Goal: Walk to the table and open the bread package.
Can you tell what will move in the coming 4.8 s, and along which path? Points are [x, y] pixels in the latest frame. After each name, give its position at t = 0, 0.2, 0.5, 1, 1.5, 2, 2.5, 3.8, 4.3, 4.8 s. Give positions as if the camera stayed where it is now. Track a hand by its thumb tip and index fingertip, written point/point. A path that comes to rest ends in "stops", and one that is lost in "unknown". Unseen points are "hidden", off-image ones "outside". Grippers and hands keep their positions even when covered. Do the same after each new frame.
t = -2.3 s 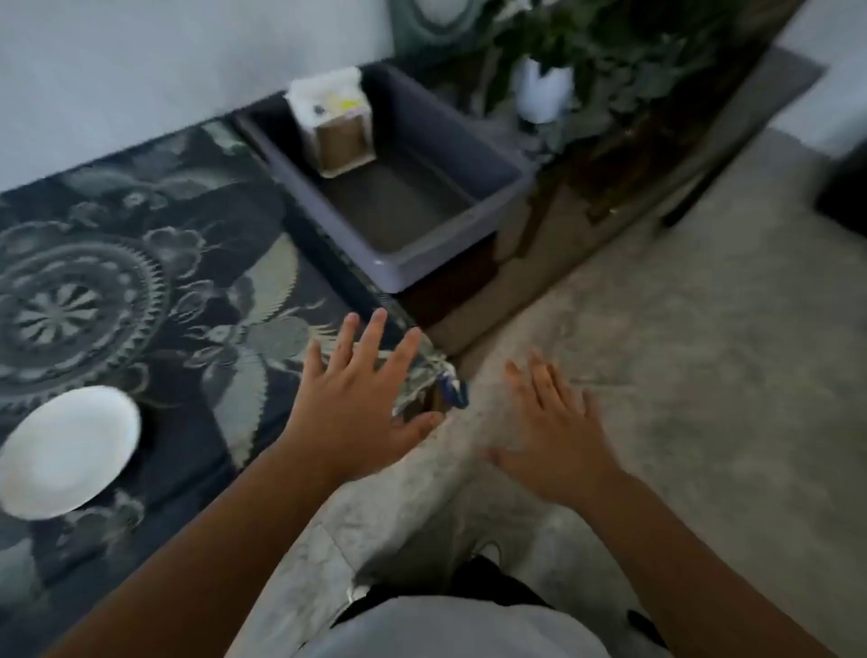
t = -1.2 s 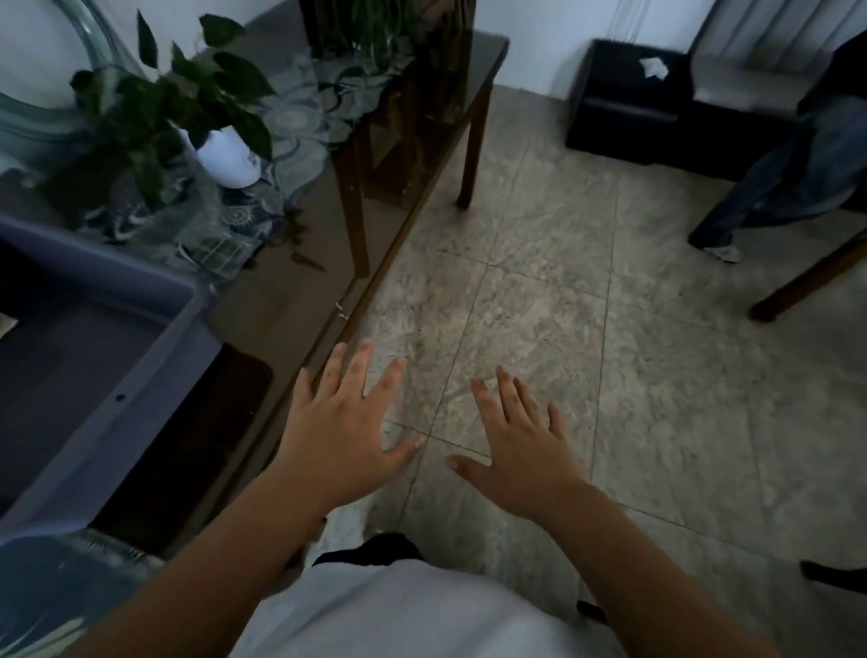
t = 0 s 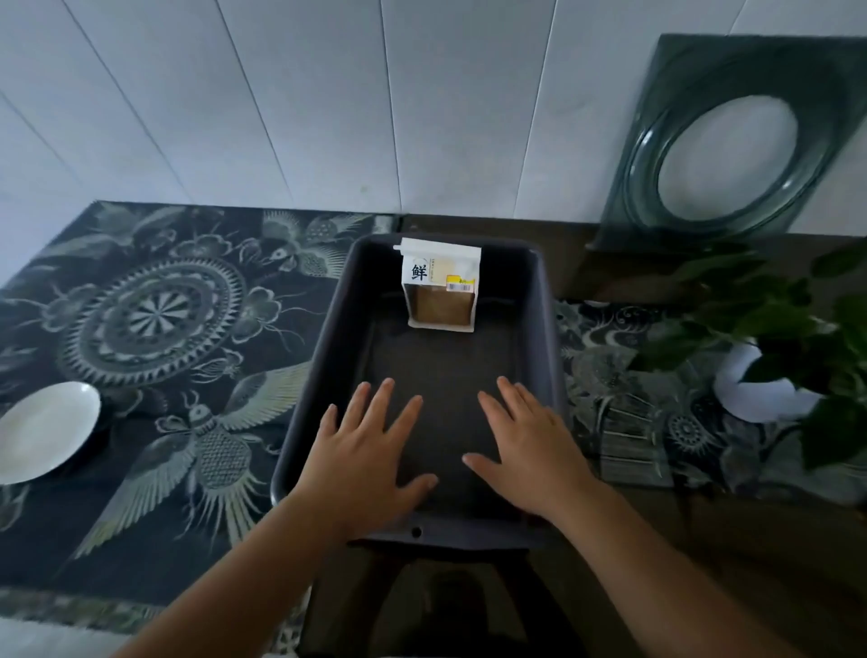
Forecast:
white paper bread bag: [440, 285] [440, 285] [445, 288] [446, 297] [444, 340] [436, 468] [437, 465] [438, 471] [441, 442] [425, 451]
left hand: [435, 475]/[416, 390] [428, 406]/[415, 340] [424, 283]/[431, 260] [410, 256]/[423, 245] [406, 296]/[416, 280] [386, 459]/[393, 443] [379, 460]/[402, 433] [404, 454]/[415, 440] [406, 484]/[409, 482] [373, 504]/[394, 498]
right hand: [461, 451]/[481, 384] [453, 400]/[472, 344] [460, 275]/[470, 264] [463, 251]/[463, 248] [473, 290]/[465, 285] [473, 468]/[458, 447] [459, 457]/[447, 431] [435, 453]/[430, 456] [446, 399]/[445, 415] [428, 438]/[438, 446]

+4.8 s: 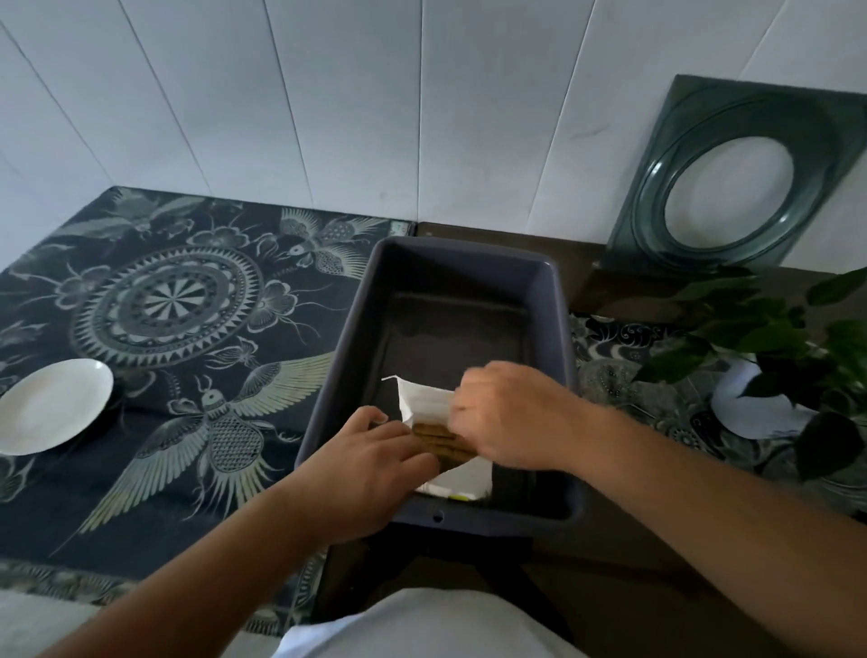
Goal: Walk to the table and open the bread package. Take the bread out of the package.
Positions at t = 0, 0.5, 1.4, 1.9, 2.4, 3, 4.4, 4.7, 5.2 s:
white paper bread bag: [442, 445] [448, 437] [452, 441] [444, 452] [456, 414] [464, 426] [462, 402] stops
stack of brown bread slices: [439, 442] [439, 442] [439, 442] [429, 456] [419, 443] hidden [473, 378] [482, 361] [491, 396]
left hand: [407, 483]/[427, 479] [378, 470]/[399, 438] [401, 468]/[430, 442] [379, 466]/[435, 460] [364, 478]/[408, 471] [372, 479]/[402, 457] [471, 408]/[465, 350] [470, 382]/[463, 337] [468, 389]/[471, 354]
right hand: [462, 422]/[469, 431] [493, 463]/[529, 461] [473, 456]/[509, 466] [446, 458]/[442, 436] [431, 446]/[435, 440] [408, 456]/[411, 433] [487, 371]/[476, 337] [479, 395]/[482, 255] [491, 442]/[508, 367]

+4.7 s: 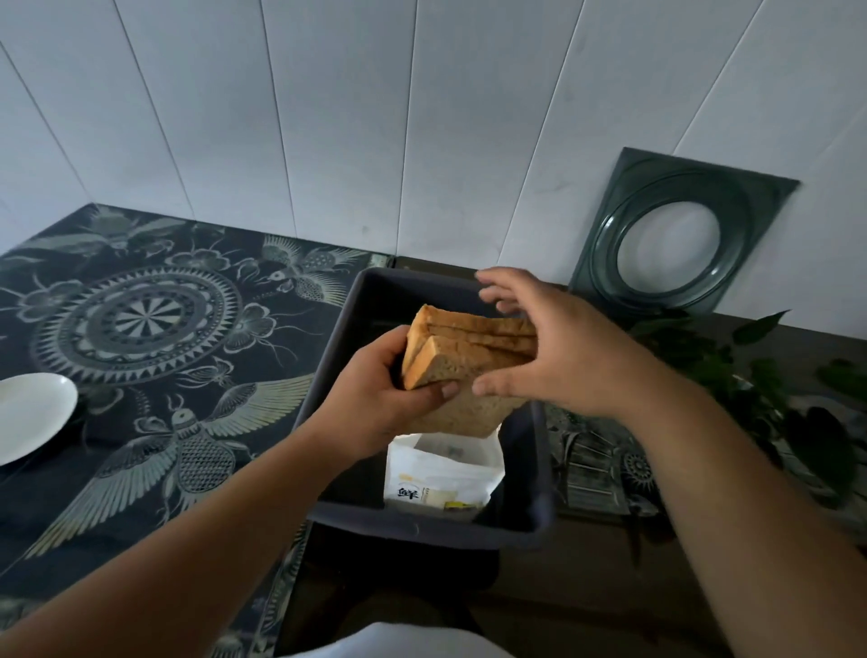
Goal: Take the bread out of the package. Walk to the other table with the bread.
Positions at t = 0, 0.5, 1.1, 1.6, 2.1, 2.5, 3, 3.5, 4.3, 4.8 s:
stack of brown bread slices: [463, 369] [470, 400] [453, 447] [483, 471] [525, 501] [419, 582] outside hidden hidden hidden
left hand: [452, 389]/[446, 352] [451, 394]/[453, 367] [430, 414]/[436, 412] [454, 450]/[447, 441] [489, 479]/[478, 466] [375, 578]/[363, 564] outside unknown
right hand: [462, 396]/[465, 282] [469, 440]/[484, 379] [474, 425]/[467, 418] [519, 443]/[499, 441] [564, 468]/[537, 460] [445, 527]/[430, 518] outside unknown

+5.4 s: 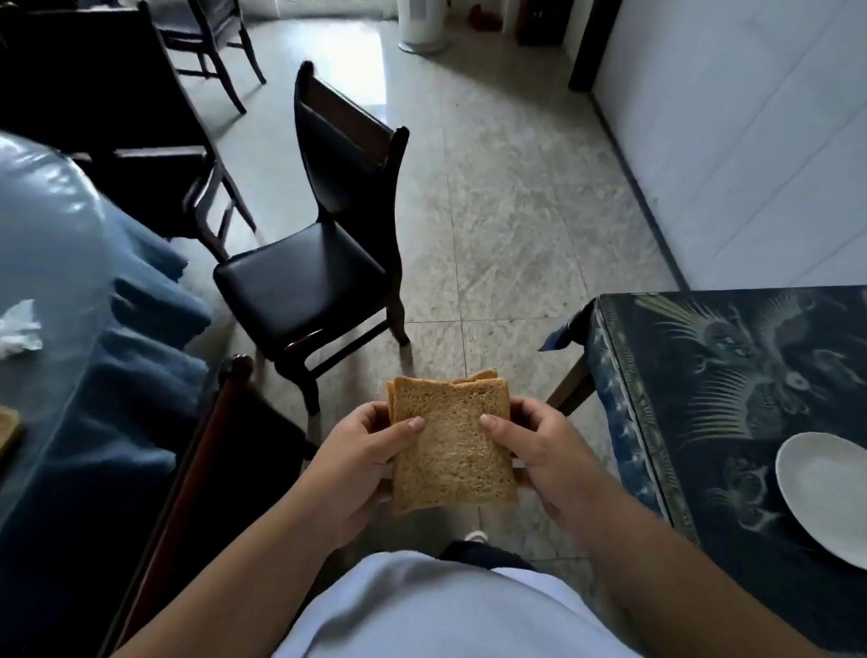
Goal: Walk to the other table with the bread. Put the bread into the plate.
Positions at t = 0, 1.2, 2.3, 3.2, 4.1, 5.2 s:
stack of brown bread slices: [451, 442] [737, 444] [866, 474] outside outside outside
left hand: [427, 423]/[419, 415] [745, 414]/[743, 419] [858, 439]/[863, 438] outside outside [858, 480]/outside
right hand: [480, 417]/[480, 405] [805, 464]/[787, 470] outside outside outside outside

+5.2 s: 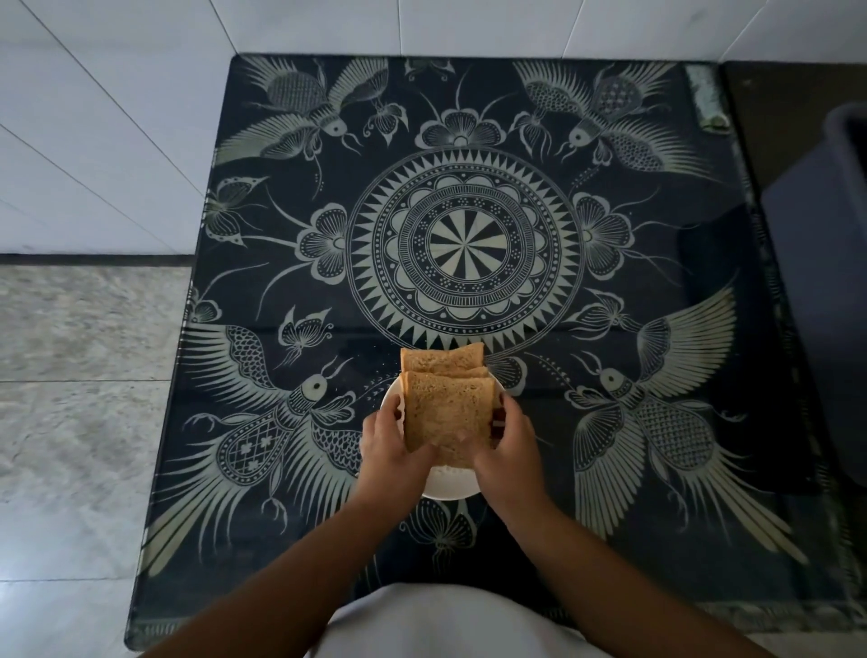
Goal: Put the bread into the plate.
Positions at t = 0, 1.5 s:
stack of brown bread slices: [447, 408] [445, 428]
left hand: [434, 440]/[403, 388] [420, 480]/[407, 435]
right hand: [458, 430]/[490, 384] [458, 481]/[490, 426]

